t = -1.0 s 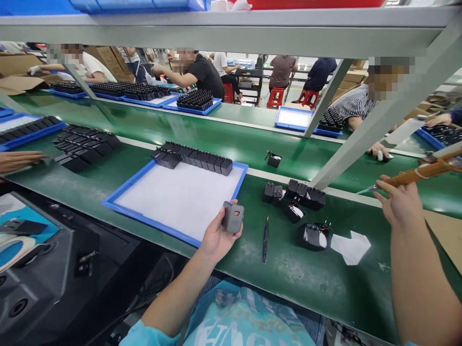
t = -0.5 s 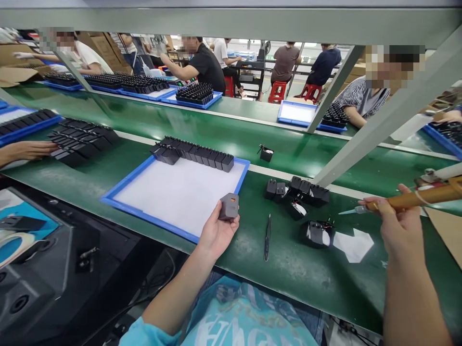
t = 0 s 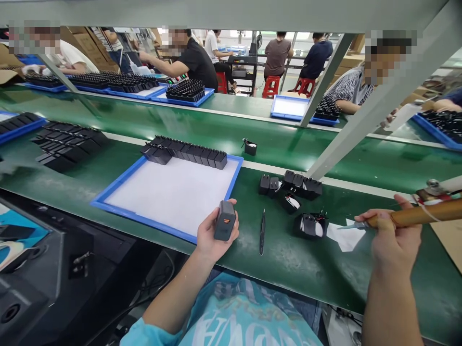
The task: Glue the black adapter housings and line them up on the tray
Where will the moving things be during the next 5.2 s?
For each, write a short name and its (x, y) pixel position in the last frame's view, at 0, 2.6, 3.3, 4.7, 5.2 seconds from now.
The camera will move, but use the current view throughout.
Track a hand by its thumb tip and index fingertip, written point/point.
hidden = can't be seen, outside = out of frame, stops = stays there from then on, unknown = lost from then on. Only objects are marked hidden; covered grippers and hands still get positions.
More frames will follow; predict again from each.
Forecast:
gold glue dispenser gun: (432, 212) (441, 226) (451, 221) (434, 202) (429, 199)
black adapter housing: (224, 221) hidden (171, 158) stops
black adapter housing: (250, 148) (225, 143) (248, 229) (261, 237) (261, 233)
left hand: (220, 208)/(234, 203) (231, 154)/(225, 128) (252, 241)/(246, 210) (261, 239)/(257, 225) (262, 237)/(260, 220)
right hand: (377, 212)/(396, 195) (377, 224)/(388, 210) (383, 226)/(383, 201) (378, 227)/(332, 203) (367, 227)/(329, 192)

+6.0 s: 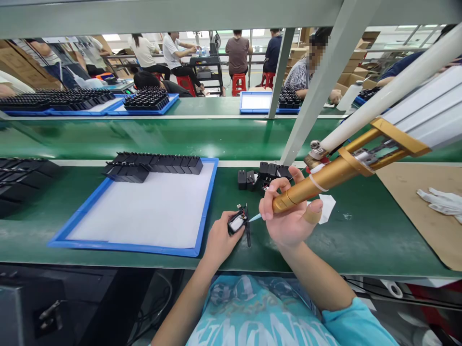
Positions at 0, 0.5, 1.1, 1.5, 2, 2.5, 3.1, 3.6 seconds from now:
gold glue dispenser gun: (348, 163) (365, 173) (367, 175) (366, 176) (368, 178) (364, 172) (380, 175) (376, 158)
black adapter housing: (237, 222) (237, 216) (236, 219) (234, 222) (235, 222) (237, 225) (234, 232) (228, 216)
left hand: (242, 226)/(238, 215) (242, 213)/(244, 206) (238, 221)/(240, 209) (239, 219)/(237, 212) (239, 222)/(237, 212) (233, 212)/(240, 207) (223, 219)/(236, 204) (232, 216)/(227, 205)
right hand: (322, 197)/(292, 171) (346, 198)/(317, 175) (352, 202)/(324, 178) (351, 202)/(323, 179) (350, 201)/(323, 178) (348, 197)/(324, 176) (359, 196)/(339, 176) (335, 190)/(351, 178)

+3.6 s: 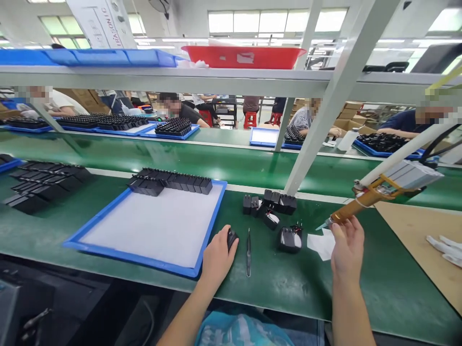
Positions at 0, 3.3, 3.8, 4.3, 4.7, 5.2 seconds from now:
gold glue dispenser gun: (372, 197) (360, 171) stops
black adapter housing: (231, 239) (392, 311) (360, 300) (355, 296) (301, 292) (293, 299)
right hand: (334, 223)/(350, 214) (368, 313)/(378, 299) (359, 311)/(367, 300) (356, 305)/(359, 289) (309, 287)/(286, 280) (295, 288)/(278, 286)

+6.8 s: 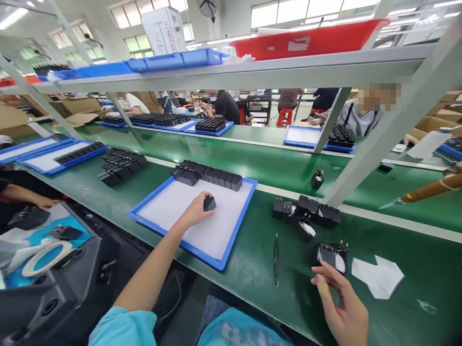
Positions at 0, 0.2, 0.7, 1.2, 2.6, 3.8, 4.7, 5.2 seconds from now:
gold glue dispenser gun: (444, 185) (444, 185) (444, 185) (444, 185) (444, 185) outside (429, 227) (434, 230)
black adapter housing: (209, 203) (206, 196) (196, 175) (196, 175) (200, 180) stops
black adapter housing: (317, 180) (317, 180) (317, 180) (289, 171) (266, 248) (258, 247) (274, 258) (283, 264)
left hand: (211, 210)/(210, 197) (206, 200)/(208, 187) (199, 178)/(195, 168) (201, 173)/(193, 164) (269, 253)/(252, 219) (255, 251)/(246, 239) (270, 261)/(266, 242) (273, 265)/(270, 246)
right hand: (319, 278)/(321, 262) (318, 277)/(318, 263) (317, 279)/(314, 263) (285, 169)/(289, 164) outside (430, 273)/(400, 239) (373, 243)/(339, 216) (380, 248)/(341, 227)

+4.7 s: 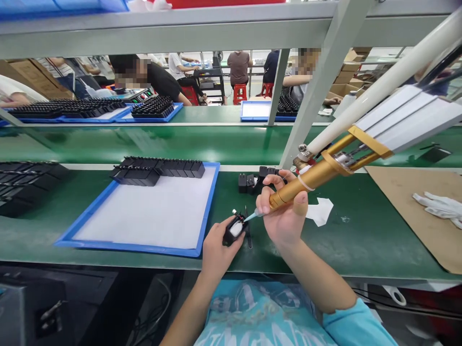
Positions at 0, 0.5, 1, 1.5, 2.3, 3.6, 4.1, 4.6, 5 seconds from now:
gold glue dispenser gun: (334, 164) (335, 166) (329, 163) (331, 167) (337, 166) (343, 165) stops
black adapter housing: (235, 230) (238, 233) (240, 228) (244, 225) (233, 224) (246, 229) (246, 225) (245, 230) (244, 228)
left hand: (240, 232)/(235, 217) (242, 234)/(237, 220) (245, 232)/(240, 216) (251, 230)/(244, 214) (230, 223)/(227, 209) (242, 239)/(244, 224) (235, 234)/(244, 224) (238, 237)/(241, 226) (237, 236)/(241, 228)
right hand: (304, 190)/(282, 175) (309, 191)/(285, 184) (303, 195)/(279, 176) (297, 196)/(276, 188) (323, 190)/(298, 171) (320, 187)/(308, 173) (317, 187)/(308, 172) stops

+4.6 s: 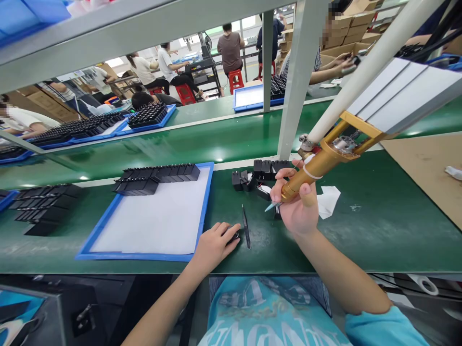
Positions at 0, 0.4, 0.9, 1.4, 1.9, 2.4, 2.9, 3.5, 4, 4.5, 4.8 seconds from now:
gold glue dispenser gun: (332, 153) (332, 154) (332, 153) (333, 152) (331, 155) (330, 155) (331, 156) (324, 163) (317, 162) (311, 168) (323, 166)
black adapter housing: (234, 235) (232, 234) (235, 234) (238, 233) (227, 233) (229, 240) (175, 193) (144, 188) (154, 187) stops
black adapter housing: (385, 153) (385, 153) (385, 153) (385, 153) (385, 153) (385, 153) (385, 153) (385, 153) (268, 123) hidden (221, 231)
left hand: (236, 238)/(239, 226) (235, 238)/(238, 229) (239, 237)/(240, 230) (238, 239)/(242, 226) (220, 220)/(231, 211) (218, 231)/(227, 214) (183, 194)/(177, 184) (170, 172)/(159, 161) (267, 135)/(264, 132) (236, 175)/(225, 147) (230, 238)/(222, 208)
right hand: (303, 183)/(294, 165) (302, 182)/(294, 166) (302, 181)/(295, 166) (302, 181)/(295, 166) (300, 182)/(300, 168) (298, 187)/(294, 173) (297, 187)/(292, 172) (296, 188)/(291, 175) (293, 190)/(290, 176) (292, 193)/(289, 178) (289, 199)/(288, 183)

